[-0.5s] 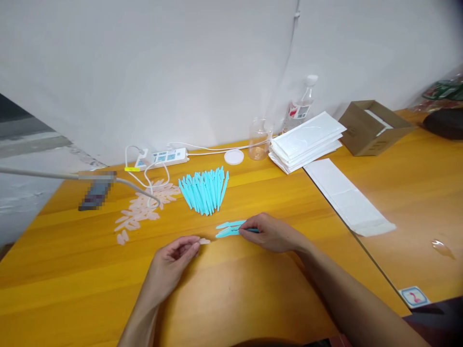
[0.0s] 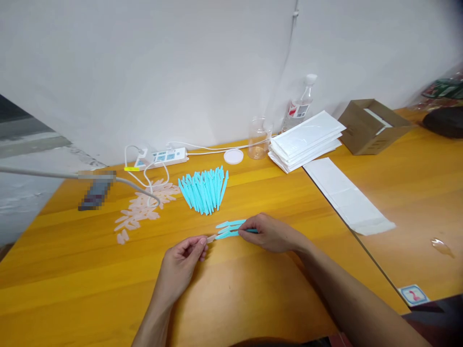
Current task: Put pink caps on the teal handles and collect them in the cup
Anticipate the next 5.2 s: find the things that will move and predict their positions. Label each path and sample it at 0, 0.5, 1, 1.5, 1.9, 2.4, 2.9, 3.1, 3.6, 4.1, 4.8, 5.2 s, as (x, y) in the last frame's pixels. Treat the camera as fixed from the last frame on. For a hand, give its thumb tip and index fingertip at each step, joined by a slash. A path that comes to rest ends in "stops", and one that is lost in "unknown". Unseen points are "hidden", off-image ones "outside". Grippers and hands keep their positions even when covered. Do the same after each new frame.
teal razor handle: hidden hidden hidden (228, 184) (248, 202) (231, 214) (231, 223) (229, 226) (231, 228) (231, 242) stops
translucent pink cap: (211, 238) (226, 240) (223, 236) stops
translucent pink cap: hidden hidden hidden hidden hidden (124, 235) (161, 239) (176, 241) (203, 230) (224, 244) stops
left hand: (206, 241)/(208, 243) (222, 243)/(225, 246) (220, 240)/(222, 238) (225, 193)/(224, 196) (245, 201)/(246, 213) (128, 236)/(120, 241) unknown
right hand: (243, 233)/(257, 237) (242, 240)/(240, 238) (243, 229)/(244, 232) (246, 208)/(247, 215) (248, 197)/(243, 204) (240, 216)/(231, 208) (236, 224)/(231, 224) (236, 227)/(229, 225) (235, 228)/(230, 228) (241, 243)/(239, 243) (244, 217)/(246, 220) (211, 193)/(219, 194)

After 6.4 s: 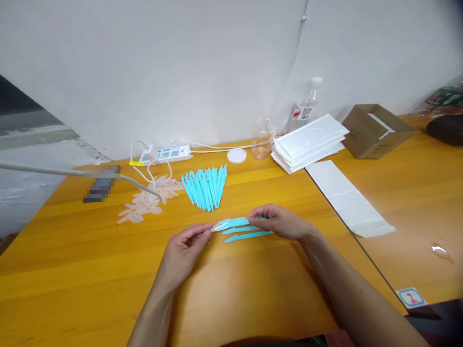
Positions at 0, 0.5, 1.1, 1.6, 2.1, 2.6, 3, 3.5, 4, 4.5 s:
teal razor handle: (239, 222) (242, 227) (245, 248) (243, 240) stops
teal razor handle: hidden hidden hidden hidden hidden (225, 196) (234, 210) (231, 217) (235, 222) (250, 242)
translucent pink cap: (214, 228) (215, 235) (232, 250) (227, 243) stops
translucent pink cap: hidden hidden hidden hidden hidden (135, 221) (138, 223) (201, 225) (218, 228) (226, 249)
left hand: (212, 233)/(214, 228) (210, 242)/(212, 235) (226, 256)/(230, 246) (208, 237)/(209, 233) (140, 218)/(134, 220) (135, 228)/(134, 222) (138, 227)/(135, 224) (197, 229)/(199, 224) (214, 229)/(214, 229) (225, 253)/(228, 249)
right hand: (248, 220)/(249, 230) (251, 225)/(253, 235) (258, 245)/(254, 246) (243, 219)/(243, 222) (206, 196)/(212, 197) (235, 200)/(227, 196) (247, 210)/(237, 207) (247, 216)/(237, 215) (246, 223)/(236, 222) (260, 216)/(260, 221)

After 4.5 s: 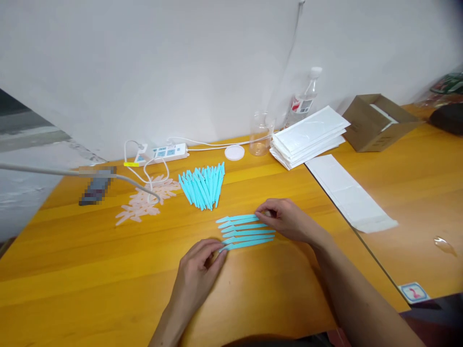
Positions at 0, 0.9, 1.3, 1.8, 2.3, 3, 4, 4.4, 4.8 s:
teal razor handle: hidden hidden hidden hidden (232, 222) (242, 243) (244, 249) stops
teal razor handle: hidden hidden hidden hidden hidden hidden hidden (228, 192) (237, 212)
translucent pink cap: hidden hidden (152, 213) (180, 215) (205, 222) (224, 248) (225, 257) stops
translucent pink cap: hidden hidden hidden hidden hidden hidden (158, 207) (161, 206) (200, 218)
left hand: (224, 254)/(227, 249) (147, 216)/(148, 212) (151, 217)/(152, 214) (174, 223)/(175, 222) (198, 226)/(200, 221) (219, 253)/(222, 250) (158, 212)/(157, 208) (166, 214)/(166, 209) (195, 219)/(198, 216)
right hand: (259, 214)/(259, 220) (211, 189)/(211, 193) (208, 192)/(212, 195) (211, 188)/(210, 191) (243, 218)/(247, 224) (247, 246)/(247, 246) (213, 189)/(220, 189) (228, 190)/(229, 194) (242, 213)/(246, 217)

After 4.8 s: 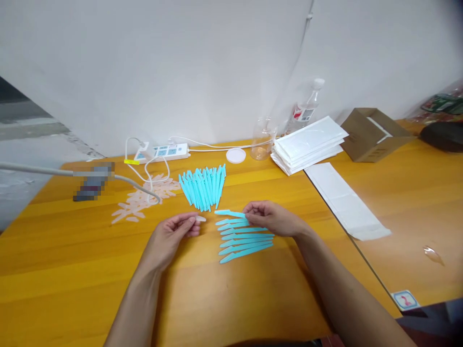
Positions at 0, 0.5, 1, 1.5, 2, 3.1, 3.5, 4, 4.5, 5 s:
teal razor handle: (238, 214) (239, 215) (237, 221) (236, 222) (236, 226) (249, 257) stops
teal razor handle: hidden hidden hidden hidden hidden hidden hidden hidden (223, 182) (240, 182)
translucent pink cap: (201, 219) (201, 222) (202, 220) (209, 223) (218, 228) (229, 263) (224, 266) stops
left hand: (196, 220)/(198, 216) (201, 225)/(201, 222) (199, 221)/(198, 217) (204, 228)/(207, 226) (211, 233)/(213, 232) (225, 275)/(230, 265) (211, 259)/(212, 247) (172, 207)/(170, 204) (152, 212)/(150, 212) (141, 218)/(143, 215)
right hand: (244, 216)/(246, 220) (245, 217)/(246, 223) (243, 222)/(246, 228) (243, 224)/(245, 229) (243, 227)/(246, 232) (252, 209)/(254, 217) (253, 209)/(255, 216) (218, 192)/(223, 199) (220, 192)/(224, 197) (248, 191)/(243, 187)

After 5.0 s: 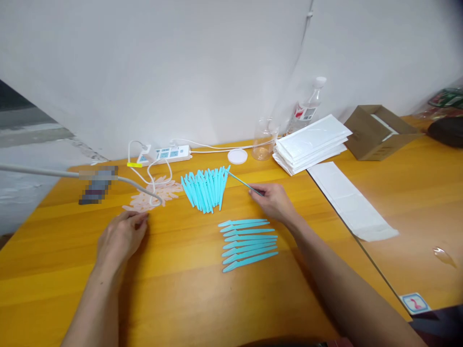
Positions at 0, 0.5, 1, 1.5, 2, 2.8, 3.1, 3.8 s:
teal razor handle: (242, 183) (235, 209) (233, 212) (232, 219) (255, 270) (254, 266) stops
translucent pink cap: (145, 215) (205, 216) (208, 221) (218, 222) (234, 278) (231, 274) (227, 277) (227, 277)
left hand: (145, 220)/(147, 217) (204, 217)/(206, 218) (206, 219)/(208, 219) (213, 221)/(215, 221) (234, 285)/(239, 278) (233, 275)/(237, 261) (223, 240)/(231, 229) (229, 231)/(234, 226)
right hand: (250, 192)/(245, 188) (256, 213)/(242, 206) (257, 216)/(241, 209) (249, 222)/(236, 218) (262, 207)/(256, 202) (261, 206)/(257, 204) (259, 209)/(258, 203) (262, 206)/(259, 203)

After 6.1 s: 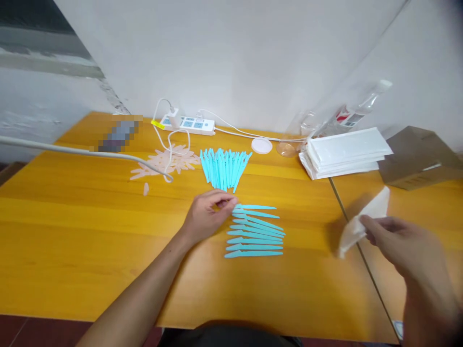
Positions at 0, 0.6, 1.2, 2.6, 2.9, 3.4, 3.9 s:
teal razor handle: (255, 214) (255, 214) (255, 214) (254, 202) (254, 199) (274, 185) (277, 200)
left hand: (237, 204)/(239, 205) (300, 195)/(299, 194) (264, 200)/(266, 202) (260, 204)/(260, 205) (257, 199)/(253, 203) (276, 179)/(269, 181) (269, 215)/(268, 218)

